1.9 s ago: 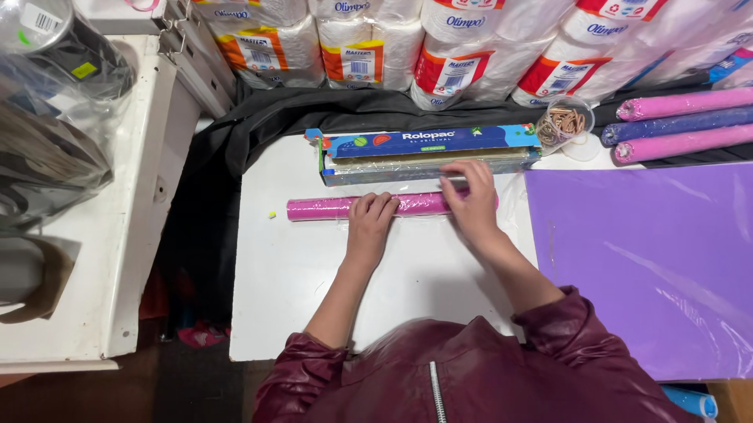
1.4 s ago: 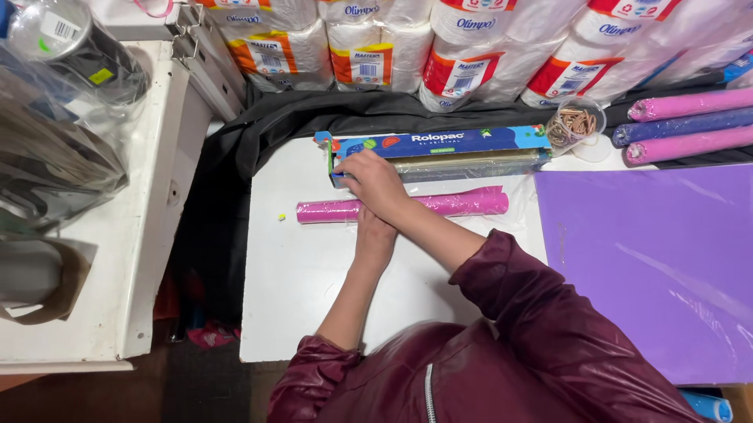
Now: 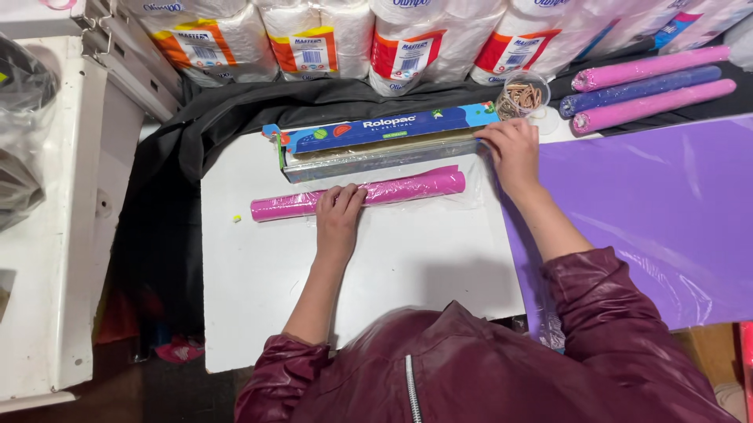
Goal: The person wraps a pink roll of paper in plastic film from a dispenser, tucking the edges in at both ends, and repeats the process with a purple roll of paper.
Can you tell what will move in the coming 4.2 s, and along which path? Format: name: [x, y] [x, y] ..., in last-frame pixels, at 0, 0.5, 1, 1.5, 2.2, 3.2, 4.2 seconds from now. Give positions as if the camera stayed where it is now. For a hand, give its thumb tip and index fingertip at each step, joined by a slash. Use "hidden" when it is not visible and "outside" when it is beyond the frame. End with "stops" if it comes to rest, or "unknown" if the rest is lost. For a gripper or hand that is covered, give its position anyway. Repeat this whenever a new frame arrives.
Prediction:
pink paper roll: [359, 195] [360, 194] [365, 192] [364, 198] [360, 221] [366, 235] [367, 242]
clear plastic film sheet: [394, 182] [389, 179] [387, 175] [385, 179] [389, 214] [395, 219] [392, 223]
left hand: [360, 203]/[363, 191] [360, 200]/[363, 190] [323, 207]/[289, 177] [314, 221]/[304, 195] [302, 229]/[298, 220] [322, 242]/[312, 244] [354, 223]/[351, 225]
right hand: [482, 136]/[476, 135] [466, 169]/[466, 158] [462, 186]/[499, 156] [464, 196]/[472, 186] [469, 214]/[476, 201] [475, 211]/[482, 204] [397, 248]/[396, 235]

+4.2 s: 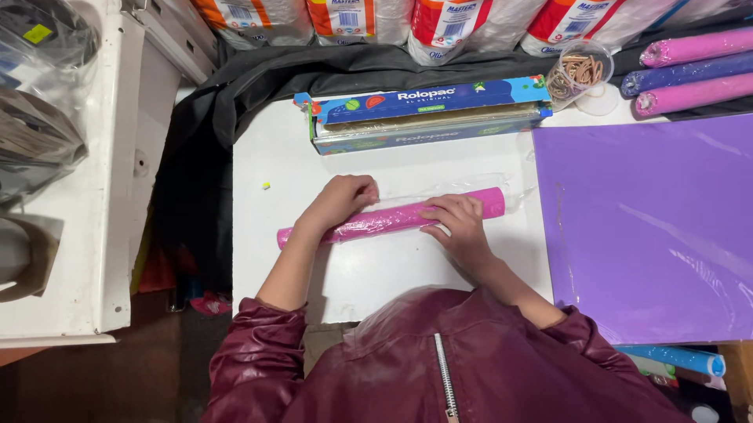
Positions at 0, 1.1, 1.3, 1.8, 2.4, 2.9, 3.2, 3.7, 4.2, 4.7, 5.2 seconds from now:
clear plastic film sheet: [418, 202] [430, 204] [434, 203] [435, 208] [434, 215] [428, 214] [430, 212] [428, 217] [430, 217] [425, 217] [417, 216]
left hand: [378, 200]/[375, 201] [437, 217]/[431, 203] [437, 215]/[430, 204] [439, 214]/[441, 201] [474, 222]/[469, 201] [488, 215]/[497, 184] [487, 215]/[498, 185] [500, 204]/[493, 196] [500, 197]/[500, 196] [485, 224]/[490, 203] [480, 220]/[475, 209]
right hand: [420, 229]/[421, 215] [469, 189]/[471, 181] [468, 188]/[472, 185] [487, 219]/[486, 206] [505, 219]/[512, 209] [506, 224]/[519, 206] [514, 218]/[523, 212] [516, 201]/[524, 189] [510, 200]/[517, 173] [510, 204]/[510, 201] [513, 206]/[513, 199]

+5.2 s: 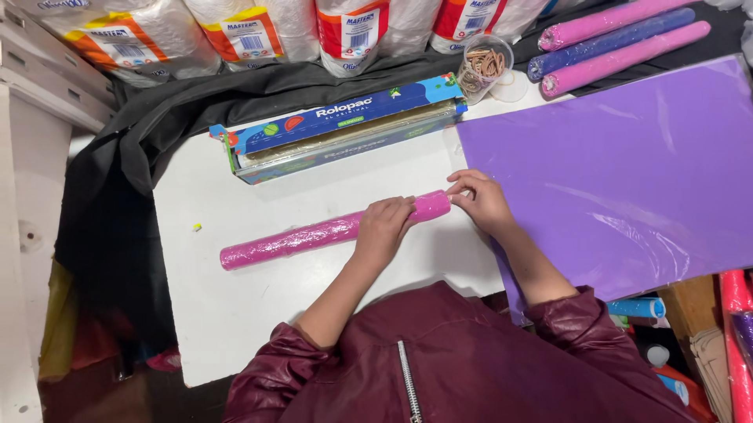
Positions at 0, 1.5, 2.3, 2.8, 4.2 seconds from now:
pink paper roll: [337, 230] [340, 229] [335, 225] [332, 227] [343, 214]
clear plastic film sheet: [359, 226] [359, 224] [353, 221] [353, 221] [357, 211]
left hand: [419, 220]/[413, 209] [309, 235]/[296, 207] [288, 265]/[269, 230] [300, 248]/[303, 221] [287, 244]/[266, 192]
right hand: [450, 199]/[448, 193] [423, 213]/[418, 186] [417, 215]/[422, 184] [415, 212]/[427, 183] [425, 179]/[427, 143]

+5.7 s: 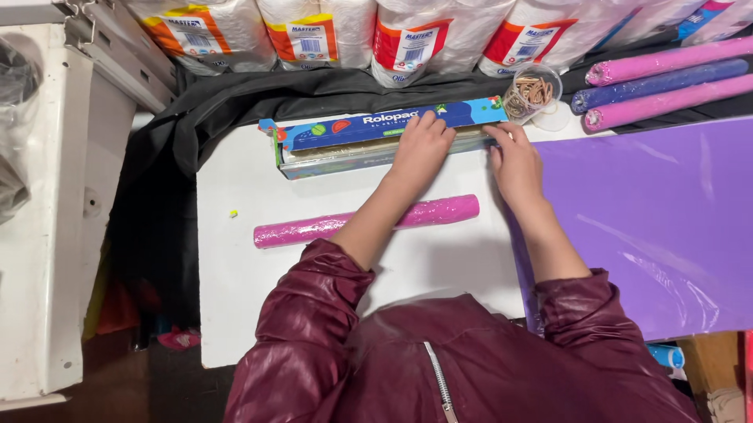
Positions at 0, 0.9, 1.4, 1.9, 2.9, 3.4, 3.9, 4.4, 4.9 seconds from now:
clear plastic film sheet: hidden [385, 141] [394, 137] [392, 128] [394, 184] [398, 182] [399, 186] [393, 182] [374, 127]
left hand: [448, 141]/[446, 141] [284, 167]/[286, 160] [295, 155]/[308, 154] [279, 138]/[288, 127] [302, 213]/[301, 205] [317, 209]/[311, 206] [315, 223]/[307, 222] [306, 209]/[299, 206] [257, 132]/[264, 124]
right hand: [496, 149]/[487, 133] [489, 130]/[479, 126] [501, 126]/[490, 116] [507, 113]/[498, 100] [502, 195]/[491, 176] [498, 187]/[496, 185] [488, 189]/[491, 187] [496, 184]/[493, 187] [507, 107]/[507, 111]

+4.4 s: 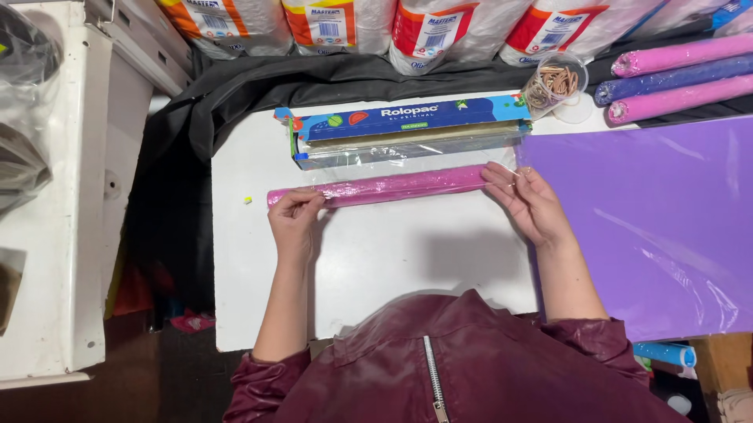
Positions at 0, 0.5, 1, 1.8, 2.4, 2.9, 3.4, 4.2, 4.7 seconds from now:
clear plastic film sheet: [412, 172] [397, 114] [412, 185] [409, 180] [413, 177] [415, 177] [406, 183] [405, 189] [406, 183]
left hand: [322, 197]/[316, 194] [278, 118]/[285, 109] [342, 232]/[344, 228] [293, 232]/[290, 234] [314, 172]/[311, 181] [315, 173]/[314, 180] [315, 171]/[313, 174] [359, 204]/[345, 188] [368, 195]/[369, 178]
right hand: [518, 177]/[515, 179] [537, 97]/[536, 101] [531, 190]/[529, 191] [526, 195]/[536, 191] [300, 163]/[292, 155] [318, 159]/[316, 162] [412, 147]/[407, 146] [495, 158]/[496, 148] [445, 183]/[445, 170]

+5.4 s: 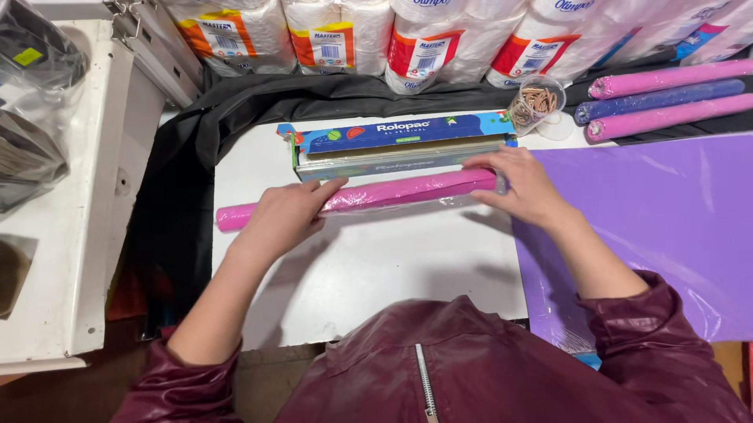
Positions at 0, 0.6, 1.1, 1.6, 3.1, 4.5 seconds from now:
pink paper roll: [359, 197] [361, 241] [354, 245] [357, 247] [366, 236] [397, 224]
clear plastic film sheet: [398, 194] [389, 235] [378, 239] [380, 241] [393, 232] [412, 219]
left hand: [321, 219]/[342, 183] [329, 266]/[338, 234] [432, 222]/[438, 204] [444, 243]/[444, 206] [347, 243]/[349, 232] [322, 273]/[339, 248]
right hand: [469, 190]/[467, 160] [474, 221]/[475, 198] [457, 254]/[466, 213] [455, 230]/[461, 226] [424, 237]/[421, 227] [485, 193]/[484, 187]

